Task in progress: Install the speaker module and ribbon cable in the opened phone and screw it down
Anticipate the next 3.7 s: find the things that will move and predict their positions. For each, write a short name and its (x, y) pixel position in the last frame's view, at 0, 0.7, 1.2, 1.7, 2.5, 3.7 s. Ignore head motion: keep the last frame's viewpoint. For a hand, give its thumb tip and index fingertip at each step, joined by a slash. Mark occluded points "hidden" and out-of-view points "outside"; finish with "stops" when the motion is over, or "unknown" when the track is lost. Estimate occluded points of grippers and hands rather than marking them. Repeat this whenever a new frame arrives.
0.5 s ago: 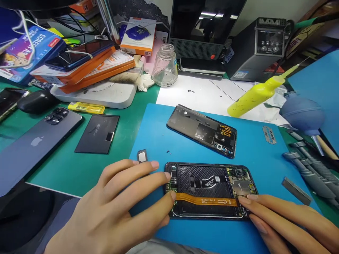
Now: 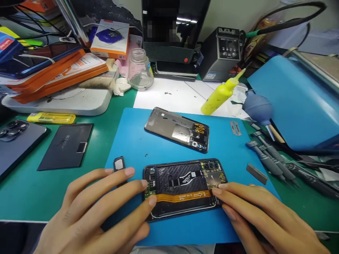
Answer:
black speaker module: (120, 168) (120, 168) (124, 175) (130, 189) (127, 185) (151, 193)
left hand: (128, 207)/(151, 205) (94, 192)/(108, 193) (119, 187)/(117, 152) (130, 199)/(130, 162) (127, 196)/(125, 157) (149, 222)/(155, 180)
right hand: (231, 203)/(214, 194) (236, 202)/(218, 196) (228, 203)/(215, 195) (231, 202)/(216, 196) (239, 203)/(224, 198) (238, 197)/(225, 190)

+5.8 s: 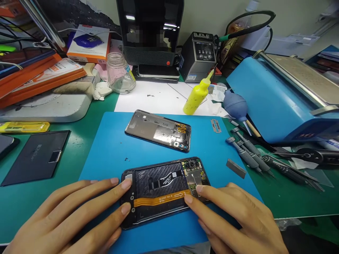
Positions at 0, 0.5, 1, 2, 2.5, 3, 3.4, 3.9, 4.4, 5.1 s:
right hand: (215, 212)/(189, 198) (214, 203)/(193, 191) (213, 202)/(193, 191) (207, 200)/(194, 193) (210, 199)/(193, 195) (206, 196)/(194, 193) (206, 195)/(192, 190) (204, 196)/(191, 190) (205, 194)/(192, 185) (203, 198)/(193, 194)

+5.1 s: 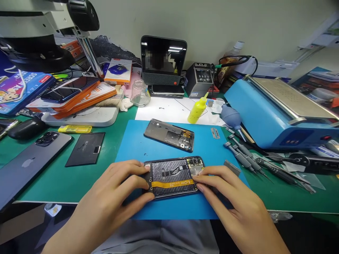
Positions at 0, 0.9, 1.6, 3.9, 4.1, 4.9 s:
left hand: (148, 190)/(147, 191) (150, 191)/(151, 174) (139, 178)/(145, 170) (152, 192)/(149, 176) (152, 193)/(149, 177) (145, 189)/(149, 180)

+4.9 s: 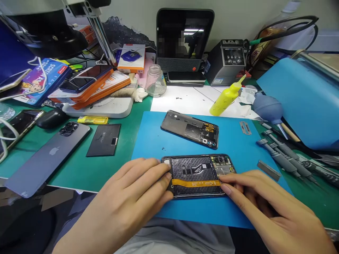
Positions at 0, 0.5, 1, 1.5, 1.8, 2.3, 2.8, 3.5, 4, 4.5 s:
gray precision screwdriver: hidden (286, 160) (287, 153) (305, 146) (287, 150) (188, 144) (202, 156) (199, 162) (194, 160) (195, 163)
left hand: (167, 189)/(171, 178) (165, 199)/(170, 187) (171, 199)/(174, 187) (170, 195)/(169, 185) (170, 186)/(166, 179) (158, 178)/(169, 174) (163, 178)/(170, 177) (161, 175)/(171, 179) (157, 177)/(171, 177) (152, 175)/(171, 179)
right hand: (224, 185)/(222, 179) (332, 189)/(316, 173) (273, 146)/(267, 149) (293, 152)/(333, 124) (269, 148)/(277, 131) (189, 145)/(187, 121) (213, 151)/(211, 127) (209, 163)/(212, 132) (206, 163)/(204, 134) (203, 162)/(200, 134)

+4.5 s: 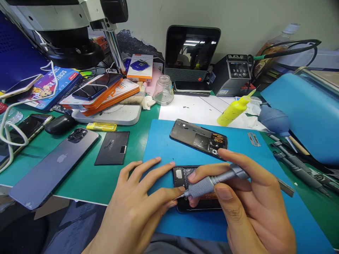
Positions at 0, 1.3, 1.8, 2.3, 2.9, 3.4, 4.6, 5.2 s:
gray precision screwdriver: (216, 181) hidden (216, 193) (201, 200) (199, 205) (201, 196) (216, 193) (212, 191)
left hand: (162, 188)/(183, 193) (165, 190)/(183, 188) (166, 190)/(184, 191) (167, 189)/(183, 190) (172, 201)/(185, 191) (178, 199)/(184, 190) (170, 193)/(184, 190) (172, 194)/(184, 189)

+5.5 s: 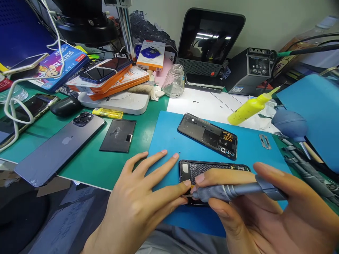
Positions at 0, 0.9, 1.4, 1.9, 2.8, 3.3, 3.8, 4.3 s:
gray precision screwdriver: (237, 190) (231, 181) (229, 181) (214, 189) (226, 191) (235, 181) (250, 182) (239, 172)
left hand: (179, 190)/(190, 184) (183, 193)/(187, 189) (179, 191)/(187, 188) (183, 191)/(187, 187) (166, 138)/(169, 139) (180, 148)/(179, 155) (172, 153)/(180, 165) (173, 156)/(181, 167)
right hand: (210, 189)/(242, 150) (209, 176)/(228, 144) (207, 175)/(214, 160) (216, 180)/(228, 170) (225, 183)/(228, 177) (219, 177)/(255, 152) (224, 181)/(279, 147) (217, 173)/(254, 139)

